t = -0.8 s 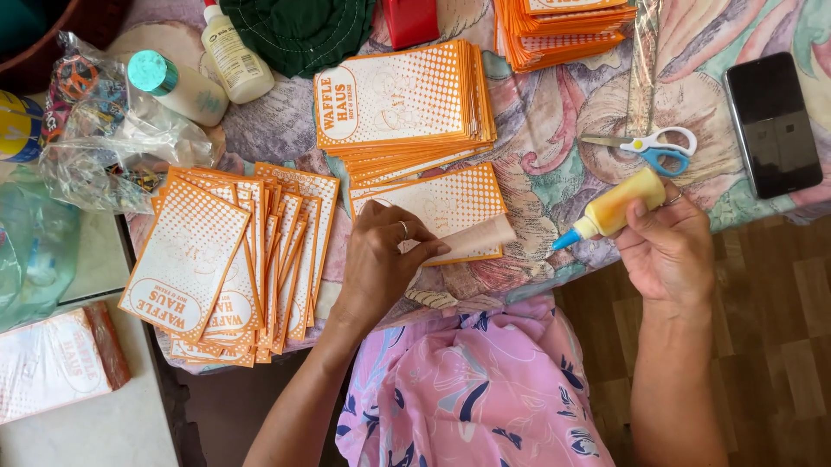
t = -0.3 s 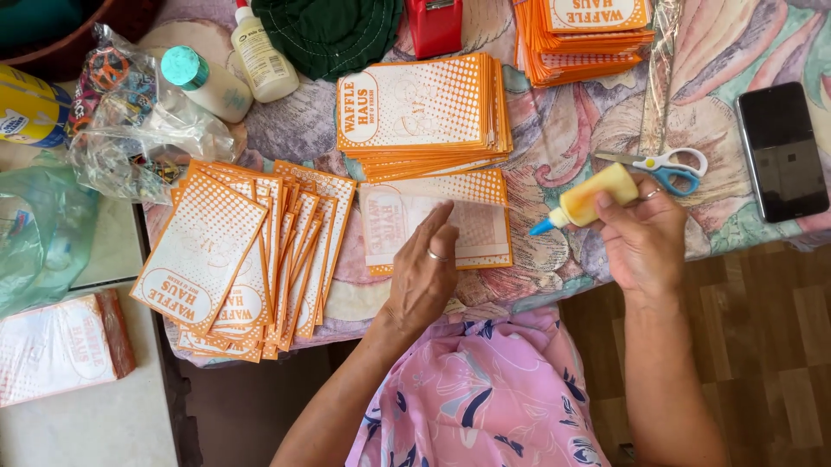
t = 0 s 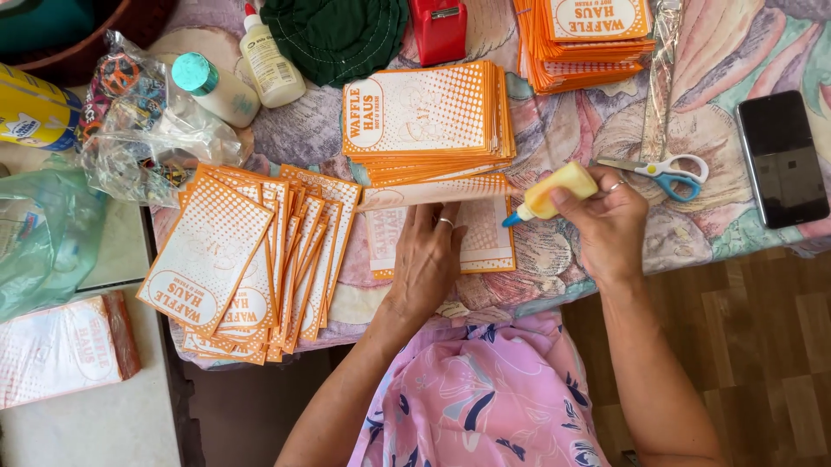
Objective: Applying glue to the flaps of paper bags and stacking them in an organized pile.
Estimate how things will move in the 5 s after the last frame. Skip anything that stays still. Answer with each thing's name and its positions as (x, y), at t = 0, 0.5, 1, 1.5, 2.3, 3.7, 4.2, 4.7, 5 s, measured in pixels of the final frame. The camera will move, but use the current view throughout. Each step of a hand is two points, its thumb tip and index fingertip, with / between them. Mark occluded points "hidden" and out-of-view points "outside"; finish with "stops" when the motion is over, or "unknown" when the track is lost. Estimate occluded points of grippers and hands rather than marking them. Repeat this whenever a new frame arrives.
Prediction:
yellow glue bottle with blue tip: (554, 193) (545, 179) (545, 180) (548, 195) (556, 240) (536, 291) (520, 267) (502, 237) (512, 231)
left hand: (457, 221)/(457, 192) (461, 226)/(450, 178) (464, 234)/(450, 176) (474, 244)/(450, 173) (460, 227)/(445, 217) (445, 272)/(455, 262) (449, 269)/(461, 260) (449, 211)/(438, 182) (366, 229)/(365, 197)
right hand: (561, 192)/(574, 176) (544, 182)/(557, 167) (543, 185)/(563, 171) (546, 198)/(560, 184) (552, 243)/(573, 229) (550, 274)/(529, 254) (527, 249)/(508, 230) (511, 220)/(498, 196) (521, 210)/(502, 180)

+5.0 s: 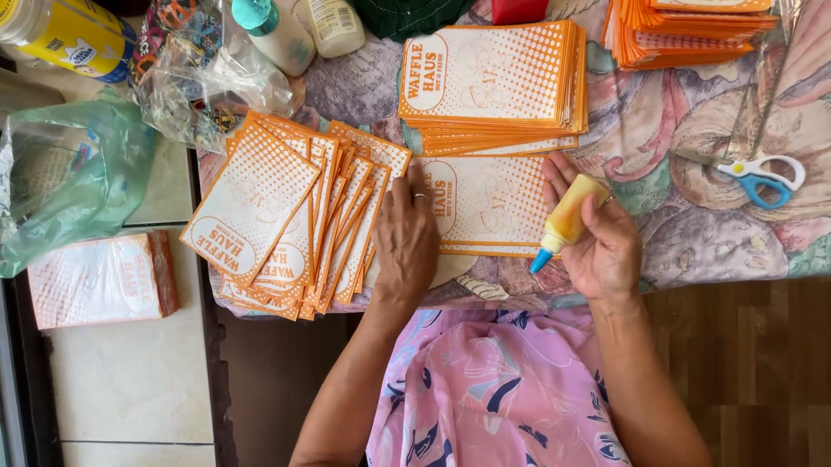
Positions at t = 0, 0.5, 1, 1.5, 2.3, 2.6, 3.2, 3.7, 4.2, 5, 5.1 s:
yellow glue bottle with blue tip: (570, 217) (623, 242) (623, 258) (638, 250) (634, 267) (615, 262) (647, 201) (626, 161) (622, 181) (601, 247) (586, 249)
orange and white Waffle Haus paper bag: (486, 201) (500, 242) (270, 194) (270, 201) stops
orange and white Waffle Haus paper bag: hidden (508, 204) (508, 204) (511, 200) (545, 211) (524, 211) (522, 201) (521, 163) (519, 160) (510, 208) (505, 210)
left hand: (412, 196)/(415, 163) (514, 295)/(519, 263) (227, 188)/(189, 161) (478, 252)/(493, 239) (492, 215)/(479, 215) (534, 245)/(529, 236) (507, 223)/(522, 217) (527, 218)/(521, 157) (524, 221)/(520, 163) (522, 224)/(510, 213) (524, 207)/(510, 214)
right hand: (586, 196)/(568, 161) (646, 216)/(613, 210) (642, 234)/(601, 212) (662, 221)/(604, 196) (647, 235)/(604, 239) (622, 233)/(589, 225) (654, 200)/(678, 187) (626, 162)/(648, 152) (625, 179)/(640, 169) (598, 249)/(620, 237) (586, 252)/(607, 242)

